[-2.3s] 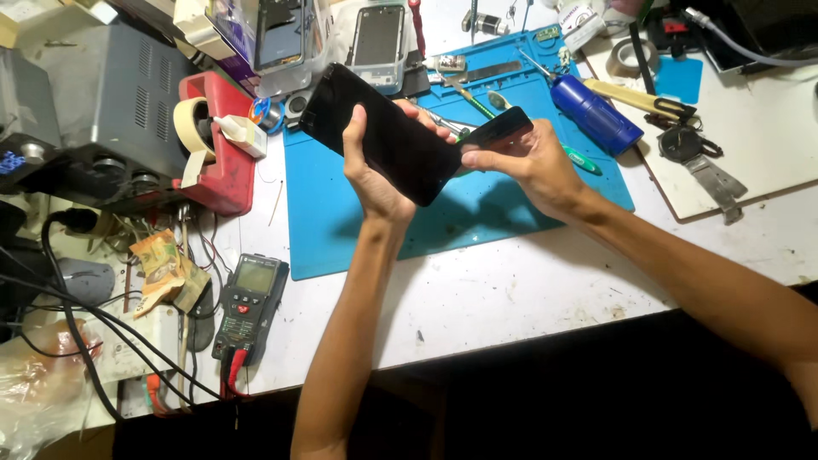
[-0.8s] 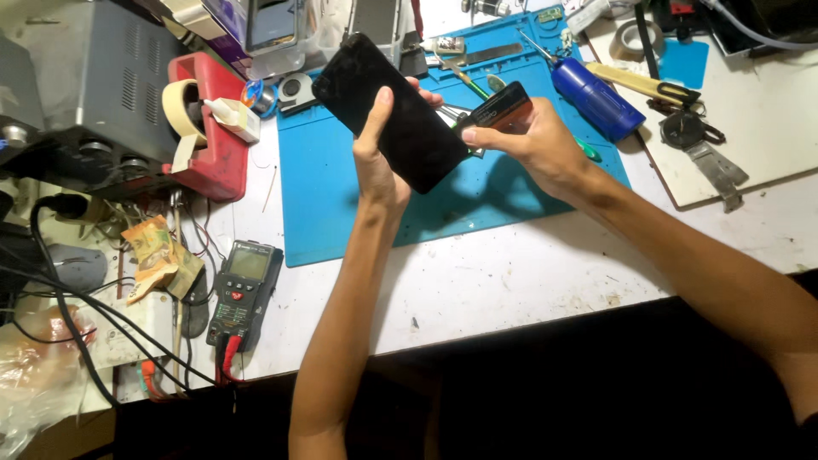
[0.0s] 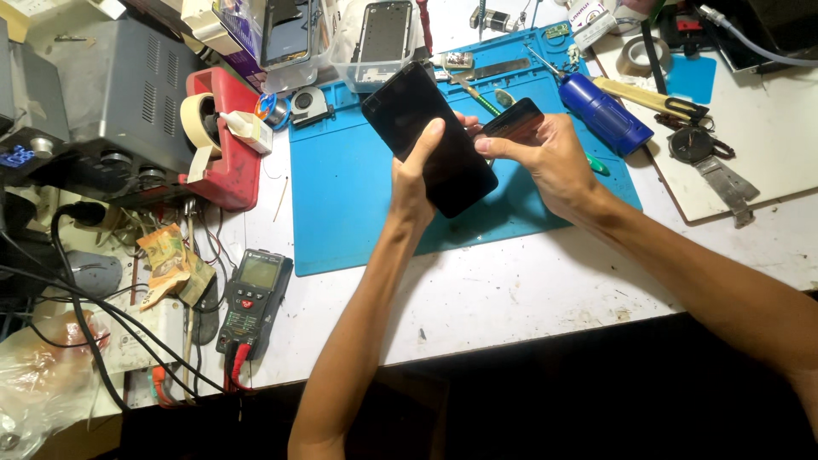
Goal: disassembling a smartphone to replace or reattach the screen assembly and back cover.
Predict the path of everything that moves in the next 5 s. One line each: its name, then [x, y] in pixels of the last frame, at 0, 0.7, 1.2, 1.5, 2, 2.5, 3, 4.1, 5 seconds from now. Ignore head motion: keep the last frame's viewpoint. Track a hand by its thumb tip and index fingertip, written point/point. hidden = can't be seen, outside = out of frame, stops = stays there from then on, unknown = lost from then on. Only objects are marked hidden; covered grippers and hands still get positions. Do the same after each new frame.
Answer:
black phone screen with orange flex cable: [429, 138] [445, 141] [438, 131] [447, 118] [444, 126] [461, 127] [435, 127] [469, 86] [460, 127]
smartphone chassis frame: hidden hidden hidden hidden hidden hidden hidden [483, 86] [474, 123]
black and orange pry blade: [510, 124] [520, 110] [514, 100] [524, 99] [520, 109] [532, 101] [488, 69] hidden hidden
left hand: [445, 122]/[462, 115] [465, 126]/[467, 114] [430, 105]/[460, 95] [383, 114]/[469, 95] [389, 115]/[476, 84] [418, 123]/[501, 95] [395, 126]/[485, 112] [471, 124]/[417, 62] [414, 102]/[415, 93]
right hand: [472, 145]/[478, 136] [479, 124]/[485, 115] [487, 116]/[490, 108] [490, 116]/[496, 109] [486, 121]/[490, 117] [499, 112]/[506, 120] [481, 123]/[492, 95] [540, 164]/[477, 135] [535, 185]/[487, 153]

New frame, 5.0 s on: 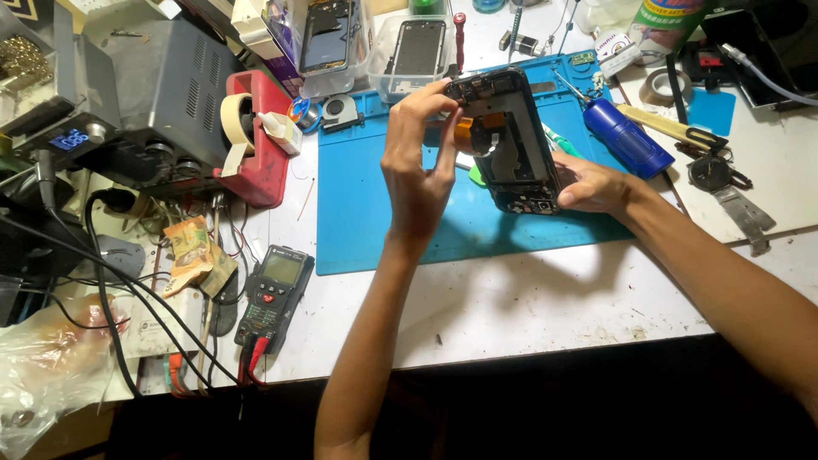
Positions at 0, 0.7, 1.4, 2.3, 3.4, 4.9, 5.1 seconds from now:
black phone screen with orange flex cable: [492, 143] [465, 160] [463, 169] [463, 168] [445, 163] hidden hidden
smartphone chassis frame: [506, 141] [478, 163] [478, 168] [472, 168] [447, 163] [459, 207] [458, 208]
black and orange pry blade: hidden hidden [412, 166] hidden [391, 207] [402, 193] [400, 191]
metal tweezers: hidden hidden hidden hidden hidden [544, 44] [559, 94]
left hand: [455, 116]/[458, 108] [431, 132]/[432, 123] [427, 142]/[419, 141] [425, 142]/[423, 134] [399, 155]/[434, 103] [420, 158]/[485, 164] [422, 157]/[478, 150]
right hand: [559, 203]/[512, 170] [518, 218]/[479, 196] [538, 221]/[496, 207] [517, 220]/[479, 202] [522, 155]/[490, 181] [525, 39]/[529, 40] [536, 83]/[533, 73]

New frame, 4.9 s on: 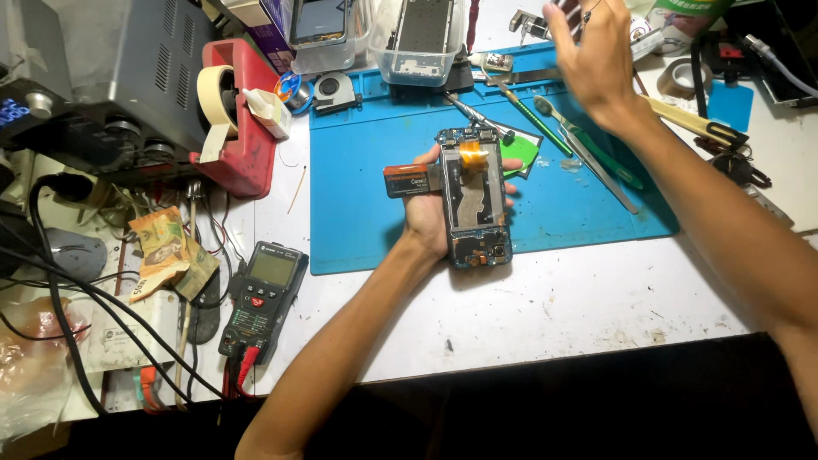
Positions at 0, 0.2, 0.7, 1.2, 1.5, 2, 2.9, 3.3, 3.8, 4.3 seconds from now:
smartphone chassis frame: [474, 197] [472, 198] [480, 205] [484, 209] [486, 209] [489, 208] [491, 213] [487, 212] [476, 218] [479, 223]
black and orange pry blade: [412, 180] [409, 178] [415, 187] [421, 196] [424, 198] [435, 204] [423, 202] [425, 191] [418, 179] [420, 187]
metal tweezers: [571, 19] [586, 76] [543, 124] [532, 164] [533, 162] [533, 163] [530, 162] [549, 144] [537, 149] [531, 154]
left hand: [433, 142]/[504, 151] [435, 141]/[495, 135] [454, 148]/[507, 131] [463, 153]/[507, 130] [467, 154]/[507, 131] [475, 154]/[507, 130] [468, 154]/[517, 133] [470, 150]/[521, 151] [468, 153]/[522, 170] [474, 159]/[524, 179]
right hand: [551, 13]/[555, 14] [561, 62]/[559, 51] [541, 148]/[540, 112] [528, 174]/[523, 154] [530, 174]/[526, 153] [533, 173]/[528, 155] [530, 172]/[529, 150] [554, 151]/[543, 145] [538, 160]/[535, 144] [535, 164]/[535, 147]

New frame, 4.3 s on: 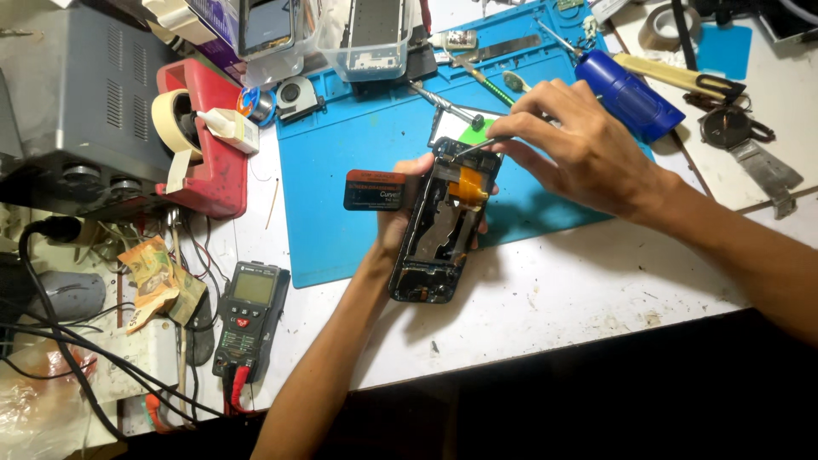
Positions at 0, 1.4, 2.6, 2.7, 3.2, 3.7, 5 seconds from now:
smartphone chassis frame: [445, 221] [453, 213] [456, 212] [457, 212] [452, 204] [418, 178] [447, 136]
black and orange pry blade: [378, 192] [386, 195] [387, 202] [389, 202] [378, 191] [353, 185] [422, 144]
metal tweezers: [492, 141] [504, 147] [499, 142] [500, 144] [520, 104] [505, 143] hidden
left hand: [428, 156]/[489, 168] [430, 153]/[491, 155] [432, 157]/[484, 148] [433, 155]/[485, 134] [411, 141]/[477, 128] [366, 129]/[399, 85] [454, 159]/[397, 80]
right hand: [499, 151]/[494, 133] [497, 163]/[490, 144] [499, 150]/[490, 133] [499, 149]/[493, 134] [525, 112]/[514, 98] [501, 159]/[494, 121] [481, 206]/[452, 136]

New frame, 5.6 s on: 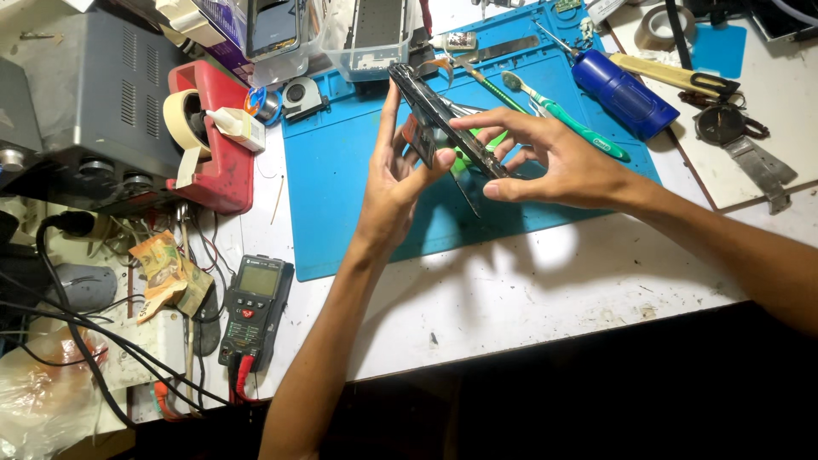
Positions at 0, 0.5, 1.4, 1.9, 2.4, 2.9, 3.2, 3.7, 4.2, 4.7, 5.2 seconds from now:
black phone screen with orange flex cable: [441, 153] [442, 159] [446, 172] [409, 139] [488, 65] [411, 118] [442, 123] stops
smartphone chassis frame: [450, 124] [449, 122] [443, 132] [426, 113] [467, 64] [395, 137] [411, 142] [414, 147] [413, 150] [409, 145] [398, 161]
black and orange pry blade: [418, 139] [412, 141] [389, 141] [333, 130] [374, 98] [413, 68] [432, 66] [437, 67] [432, 71] [439, 66] [442, 50]
left hand: [449, 155]/[395, 81] [442, 155]/[395, 84] [434, 148]/[394, 80] [386, 126]/[393, 124] [429, 135]/[415, 91] [453, 155]/[415, 100] [478, 177]/[437, 110] [482, 184]/[441, 112] [482, 186]/[436, 114] [476, 175]/[446, 116] [460, 166]/[435, 119]
right hand: [487, 191]/[453, 128] [490, 185]/[457, 125] [493, 145]/[465, 123] [504, 166]/[488, 170] [497, 148]/[496, 129] [473, 194]/[464, 155] [474, 201]/[470, 104] [481, 199]/[474, 117] [485, 199]/[479, 123] [477, 202]/[477, 119] [476, 193]/[483, 102]

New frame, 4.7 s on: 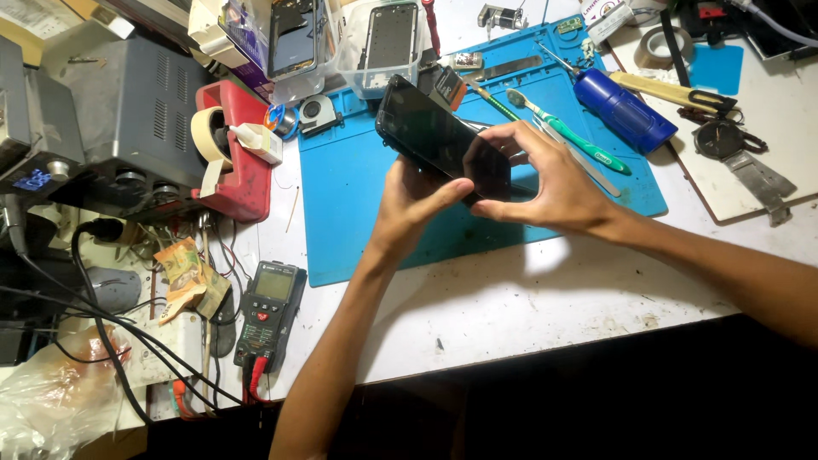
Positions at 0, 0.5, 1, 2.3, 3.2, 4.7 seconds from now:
black phone screen with orange flex cable: [445, 138] [444, 139] [462, 136] hidden [535, 82] [479, 133]
smartphone chassis frame: [415, 158] [406, 173] [419, 170] [398, 161] [406, 162] [410, 193]
black and orange pry blade: [444, 87] [446, 72] [430, 81] hidden [456, 141] [438, 278]
left hand: [478, 187]/[451, 132] [463, 178]/[440, 135] [445, 162]/[446, 146] [367, 134]/[432, 145] [430, 166]/[385, 150] [405, 138]/[412, 136]
right hand: [479, 212]/[479, 134] [478, 203]/[484, 119] [489, 194]/[480, 148] [532, 161]/[504, 135] [612, 103]/[517, 90] [531, 109]/[488, 163]

